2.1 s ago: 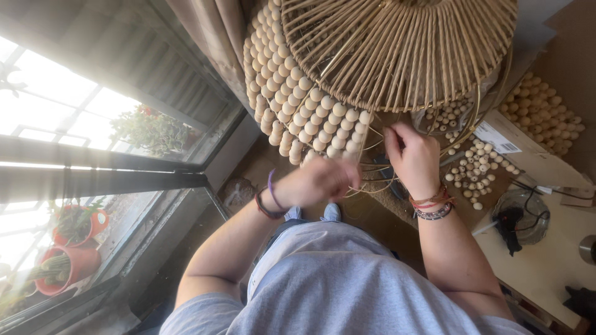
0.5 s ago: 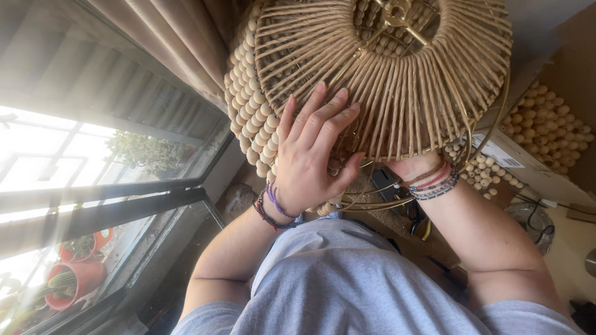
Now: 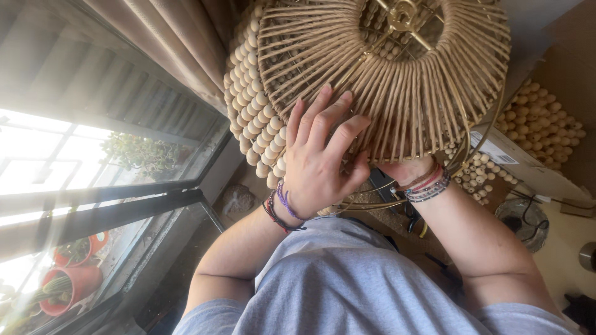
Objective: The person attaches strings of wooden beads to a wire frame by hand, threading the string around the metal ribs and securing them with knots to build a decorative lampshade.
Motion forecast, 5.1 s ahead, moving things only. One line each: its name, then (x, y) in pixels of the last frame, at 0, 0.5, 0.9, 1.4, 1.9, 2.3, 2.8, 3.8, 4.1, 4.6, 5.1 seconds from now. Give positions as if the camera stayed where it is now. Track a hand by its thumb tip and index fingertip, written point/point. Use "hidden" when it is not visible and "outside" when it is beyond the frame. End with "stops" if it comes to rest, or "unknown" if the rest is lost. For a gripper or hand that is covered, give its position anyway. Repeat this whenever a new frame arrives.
jute twine string: (361, 177) (363, 174) (366, 170) (378, 163) (352, 182) (353, 185) (325, 203) (366, 198) (351, 189) (375, 232) (375, 253)
left hand: (364, 153)/(367, 120) (370, 145)/(368, 127) (385, 130)/(377, 130) (389, 185)/(381, 179) (341, 213)/(341, 203) (342, 214)/(345, 206) (262, 217)/(304, 223) (364, 163)/(376, 153) (319, 203)/(338, 208) (299, 192)/(329, 193) (321, 223)/(315, 228)
right hand: (386, 164)/(384, 151) (369, 158)/(371, 147) (361, 166)/(365, 158) (348, 199)/(362, 202) (353, 206)/(362, 210) (361, 171)/(355, 166) (355, 168)/(367, 176) (357, 176)/(363, 179) (367, 167)/(372, 179) stops

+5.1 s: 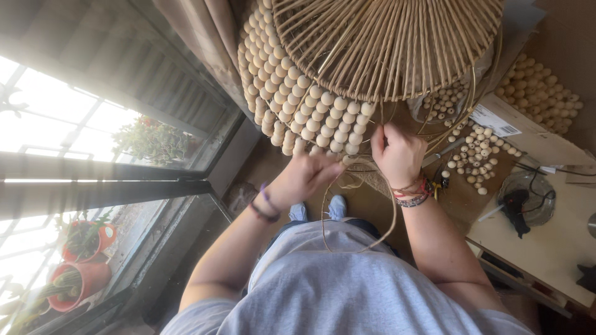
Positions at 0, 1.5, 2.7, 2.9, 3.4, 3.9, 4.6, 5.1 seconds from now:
jute twine string: (391, 200) (410, 123) (389, 174) (361, 148) (437, 143) (406, 119) (393, 182) (369, 155)
left hand: (337, 175)/(331, 183) (391, 106)/(400, 88) (384, 180)/(382, 179) (341, 218)/(344, 221) (397, 96)/(406, 85) (388, 130)/(403, 116) (373, 178)/(375, 179) (362, 155)/(356, 154)

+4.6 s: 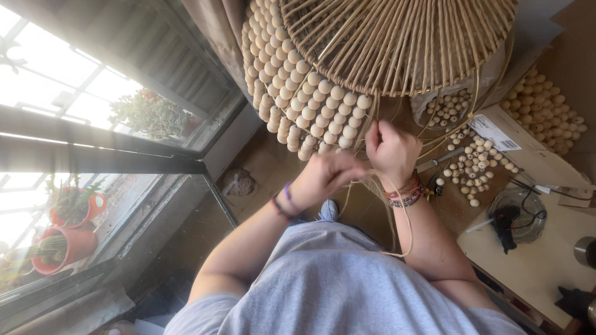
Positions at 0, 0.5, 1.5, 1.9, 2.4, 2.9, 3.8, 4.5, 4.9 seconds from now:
jute twine string: (382, 181) (359, 151) (383, 137) (398, 109) (380, 112) (381, 164) (400, 114) (391, 150) (395, 154)
left hand: (362, 176)/(364, 178) (352, 150)/(347, 149) (373, 163)/(376, 188) (368, 109)/(406, 106) (370, 198)/(388, 188) (374, 221)/(377, 229) (341, 151)/(339, 150) (336, 127)/(336, 126) (344, 137)/(345, 136)
right hand: (374, 124)/(379, 143) (376, 123)/(380, 140) (374, 127)/(380, 143) (377, 132)/(383, 144) (375, 120)/(379, 138) (374, 120)/(378, 141) (375, 119)/(380, 141) (380, 130)/(384, 117) (367, 136)/(364, 137)

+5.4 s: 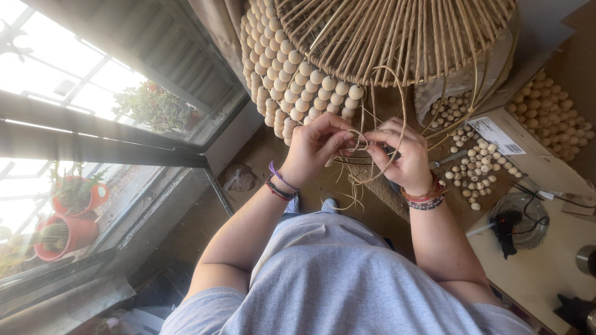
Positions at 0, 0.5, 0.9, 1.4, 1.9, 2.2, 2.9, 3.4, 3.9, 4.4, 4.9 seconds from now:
jute twine string: (396, 149) (384, 145) (389, 149) (385, 159) (383, 163) (391, 136) (360, 180) (361, 141) (383, 105) (375, 126) (358, 168)
left hand: (352, 135)/(353, 133) (347, 132)/(348, 129) (346, 153)/(343, 140) (271, 165)/(270, 166) (302, 146)/(302, 135) (374, 95)/(385, 83) (342, 177)/(339, 186) (349, 127)/(363, 118) (378, 97)/(392, 72) (374, 94)/(383, 87) (327, 188)/(328, 185)
right hand: (366, 144)/(364, 139) (367, 139)/(370, 141) (370, 135)/(374, 143) (376, 129)/(380, 141) (372, 128)/(379, 141) (374, 129)/(375, 148) (386, 127)/(385, 106) (378, 130)/(382, 112) (375, 133)/(384, 112) (379, 127)/(373, 111) (374, 119)/(365, 99)

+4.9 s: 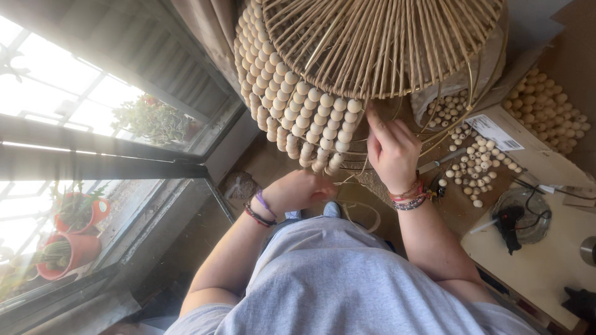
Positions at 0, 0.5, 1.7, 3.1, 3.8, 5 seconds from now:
beaded wire-frame lampshade: (371, 70) (362, 70) (377, 44) (373, 54) (369, 43) (339, 12)
jute twine string: (361, 172) (353, 172) (379, 142) (384, 69) (370, 118) (340, 68)
left hand: (332, 194)/(332, 191) (359, 109)/(359, 58) (379, 84)/(381, 74) (386, 77)/(389, 70) (357, 176)/(359, 175) (331, 123)/(334, 125)
right hand: (376, 124)/(366, 105) (378, 131)/(367, 117) (381, 102)/(382, 83) (358, 147)/(374, 152) (354, 131)/(373, 132) (334, 64)/(339, 65)

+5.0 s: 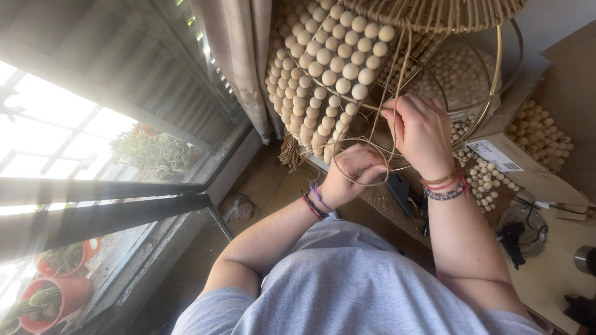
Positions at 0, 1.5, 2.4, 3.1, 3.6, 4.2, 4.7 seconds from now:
beaded wire-frame lampshade: (386, 61) (406, 78) stops
jute twine string: (395, 116) (413, 127) (450, 134) (454, 102) (393, 132) (445, 137) (390, 139)
left hand: (387, 168)/(387, 170) (419, 176)/(418, 186) (441, 187)/(447, 217) (400, 195)/(409, 194) (397, 186)/(424, 175) (400, 224)/(407, 221) (391, 207)/(425, 195)
right hand: (383, 110)/(386, 110) (420, 175)/(402, 156) (465, 155)/(423, 154) (467, 163)/(448, 193) (411, 214)/(401, 228) (449, 197)/(432, 221) (417, 228)/(401, 229)

